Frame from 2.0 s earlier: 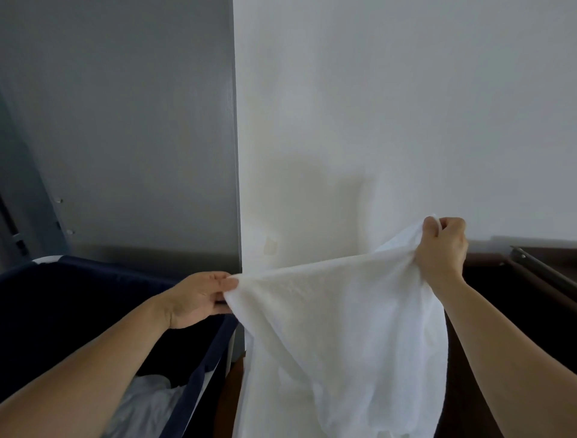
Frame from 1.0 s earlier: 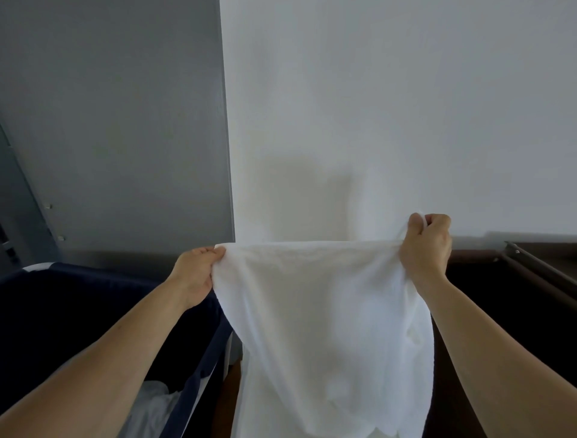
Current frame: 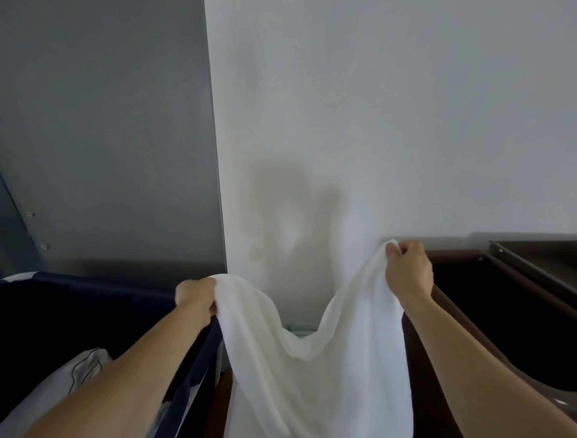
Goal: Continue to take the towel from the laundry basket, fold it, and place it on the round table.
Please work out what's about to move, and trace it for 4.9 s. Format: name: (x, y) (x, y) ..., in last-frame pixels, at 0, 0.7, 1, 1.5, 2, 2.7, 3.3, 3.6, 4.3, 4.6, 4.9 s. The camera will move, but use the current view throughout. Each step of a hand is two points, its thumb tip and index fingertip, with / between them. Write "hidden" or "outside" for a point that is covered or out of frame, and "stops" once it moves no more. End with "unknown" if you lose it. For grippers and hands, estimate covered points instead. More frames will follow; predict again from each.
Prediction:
white towel: (320, 375) (318, 366) (312, 382) (305, 398) (321, 303) (297, 277) (266, 258) (265, 255) (265, 263) (271, 188) (284, 227)
left hand: (218, 287)/(217, 289) (218, 292)/(214, 294) (292, 295)/(299, 307) (294, 292)/(308, 303) (297, 120)/(302, 133) (283, 157)/(298, 162) (229, 102)/(241, 105) (228, 98)/(242, 101) (192, 137)/(196, 146) (151, 17)/(162, 37) (189, 98)/(191, 110)
right hand: (395, 243)/(395, 253) (397, 255)/(396, 267) (309, 284)/(314, 294) (299, 299)/(298, 311) (331, 218)/(334, 187) (309, 244)/(311, 220) (318, 286)/(314, 260) (318, 280)/(313, 254) (365, 200)/(355, 198) (403, 57)/(400, 42) (426, 90)/(425, 83)

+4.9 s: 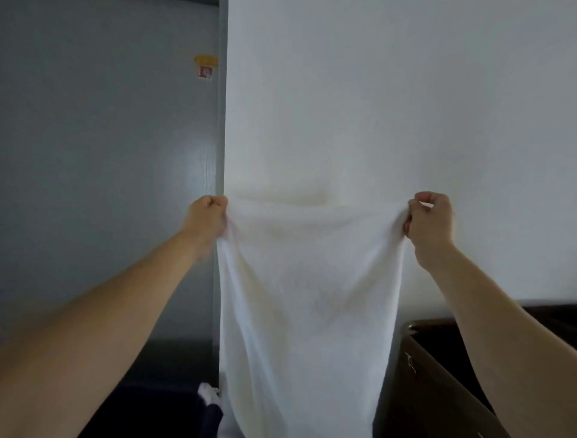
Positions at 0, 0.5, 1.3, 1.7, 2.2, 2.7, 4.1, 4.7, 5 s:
white towel: (308, 312) (329, 396) (319, 384) (331, 297) (339, 355) (335, 381) outside outside outside
left hand: (224, 197)/(227, 208) (242, 264)/(251, 274) (250, 278)/(250, 277) (249, 187)/(246, 191) (257, 228)/(252, 228) (254, 265)/(252, 263) outside (248, 436)/(245, 434) (250, 412)/(246, 417)
right hand: (415, 203)/(414, 198) (418, 364)/(404, 325) (387, 293)/(399, 289) (407, 202)/(422, 204) (414, 241)/(430, 243) (394, 275)/(404, 276) outside (391, 422)/(401, 431) (355, 399)/(358, 402)

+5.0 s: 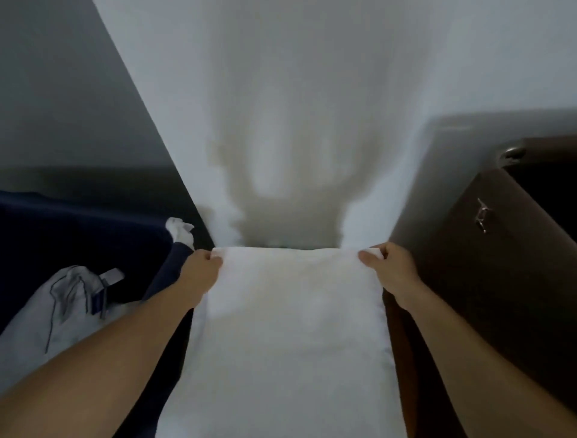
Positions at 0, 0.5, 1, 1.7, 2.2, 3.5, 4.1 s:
white towel: (290, 339) (295, 339) (287, 344) (280, 354) (277, 366) (281, 381) (291, 349)
left hand: (214, 256)/(213, 259) (239, 269)/(226, 264) (229, 273)/(217, 266) (217, 345)/(202, 323) (174, 423)/(169, 384) (215, 352)/(213, 353) (225, 256)/(226, 254)
right hand: (361, 253)/(367, 255) (354, 261)/(365, 254) (350, 267)/(362, 260) (356, 409)/(384, 404) (383, 420)/(387, 422) (348, 352)/(372, 342) (363, 268)/(370, 268)

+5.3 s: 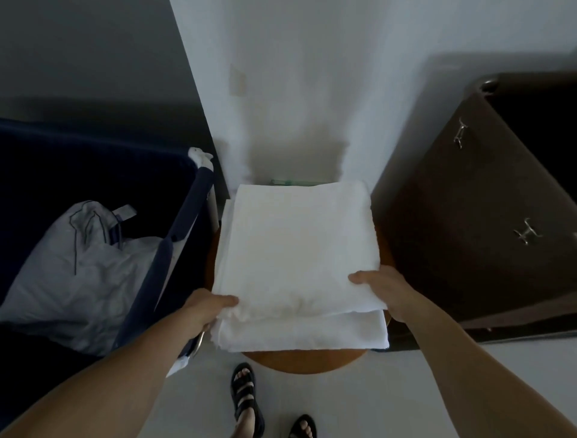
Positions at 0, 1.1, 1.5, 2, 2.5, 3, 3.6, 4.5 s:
white towel: (299, 251) (303, 237) (301, 263) (300, 271) (308, 256) stops
left hand: (238, 302)/(222, 308) (234, 248)/(237, 245) (228, 313)/(230, 308) (226, 319)/(226, 315) (285, 312)/(276, 277) (256, 318)/(239, 286) (72, 250)/(52, 225) (94, 285)/(90, 279)
right hand: (347, 279)/(356, 274) (366, 255)/(363, 248) (367, 308)/(366, 294) (371, 320)/(374, 318) (313, 312)/(319, 283) (352, 306)/(370, 278) (99, 237)/(125, 205) (147, 292)/(168, 280)

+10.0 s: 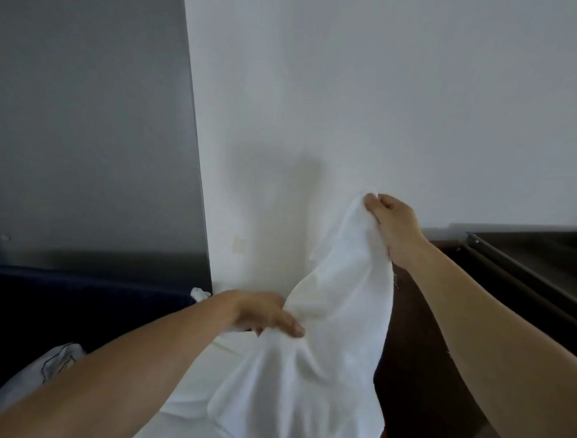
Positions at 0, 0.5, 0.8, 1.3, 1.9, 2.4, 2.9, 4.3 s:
white towel: (311, 352) (284, 375) (284, 380) (275, 383) (237, 398) (230, 382) (265, 376) (300, 360)
left hand: (304, 334)/(305, 331) (284, 261)/(283, 259) (315, 296)/(314, 294) (289, 287)/(295, 292) (186, 421)/(188, 387) (176, 406)/(180, 403) (252, 322)/(255, 313) (298, 252)/(300, 267)
right hand: (365, 198)/(366, 216) (282, 314)/(284, 262) (323, 266)/(323, 274) (292, 302)/(296, 265) (230, 345)/(239, 348) (222, 363)/(223, 369) (267, 326)/(269, 327) (304, 274)/(313, 274)

